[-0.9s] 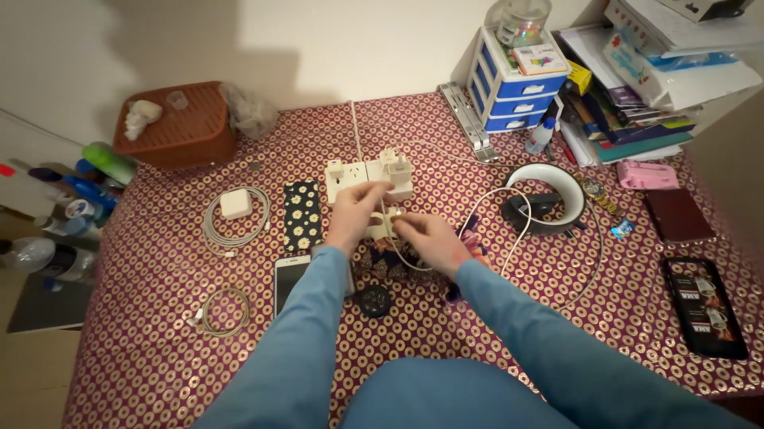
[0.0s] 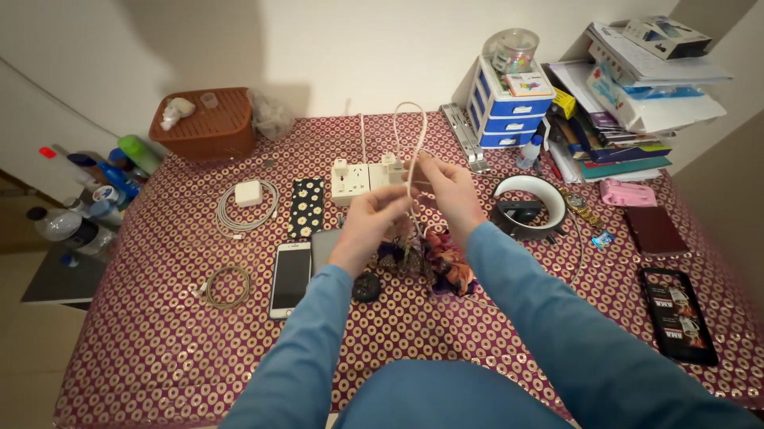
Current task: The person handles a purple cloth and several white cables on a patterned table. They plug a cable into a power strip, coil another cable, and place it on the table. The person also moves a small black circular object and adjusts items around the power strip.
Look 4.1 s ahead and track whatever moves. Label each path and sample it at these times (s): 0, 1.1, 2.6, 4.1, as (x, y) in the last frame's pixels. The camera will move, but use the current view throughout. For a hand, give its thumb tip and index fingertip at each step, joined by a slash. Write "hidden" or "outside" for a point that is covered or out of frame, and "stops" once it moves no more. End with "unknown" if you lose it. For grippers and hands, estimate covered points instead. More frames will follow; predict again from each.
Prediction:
white charging cable: (421, 125) (520, 140) (507, 251) (494, 230)
left hand: (406, 198)/(414, 193) (451, 207)/(465, 212) (437, 309)/(436, 315) (432, 287)/(437, 247)
right hand: (422, 159)/(406, 169) (535, 126)/(524, 123) (523, 289)/(530, 287) (536, 268)/(541, 262)

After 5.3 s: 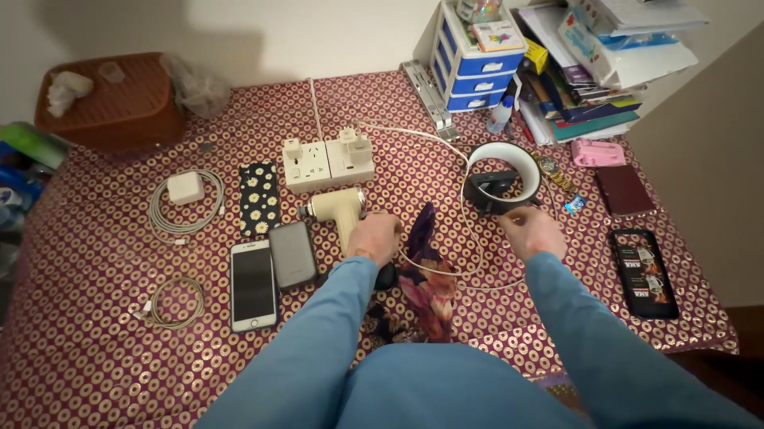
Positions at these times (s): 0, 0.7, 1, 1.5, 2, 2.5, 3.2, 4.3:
white charging cable: (475, 238) (445, 207) (439, 192) (449, 190) (431, 180) stops
purple floral cloth: (424, 288) (424, 288) (424, 288) (424, 288) (424, 288) (424, 305) (418, 238) (446, 273)
small black round object: (386, 276) (386, 276) (386, 276) (386, 276) (386, 276) (386, 276) (386, 276) (404, 279)
left hand: (398, 232)/(399, 228) (400, 228)/(398, 229) (394, 231)/(390, 229) (388, 226)/(390, 225) (405, 238)/(401, 227) (441, 247)/(430, 229) (400, 209)/(411, 200) (384, 295)/(397, 266)
right hand: (499, 219)/(507, 218) (440, 178)/(434, 166) (453, 216)/(466, 208) (441, 192)/(441, 165) (432, 241)/(446, 240) (457, 273)/(458, 255) (492, 338)/(484, 325) (458, 286)/(456, 268)

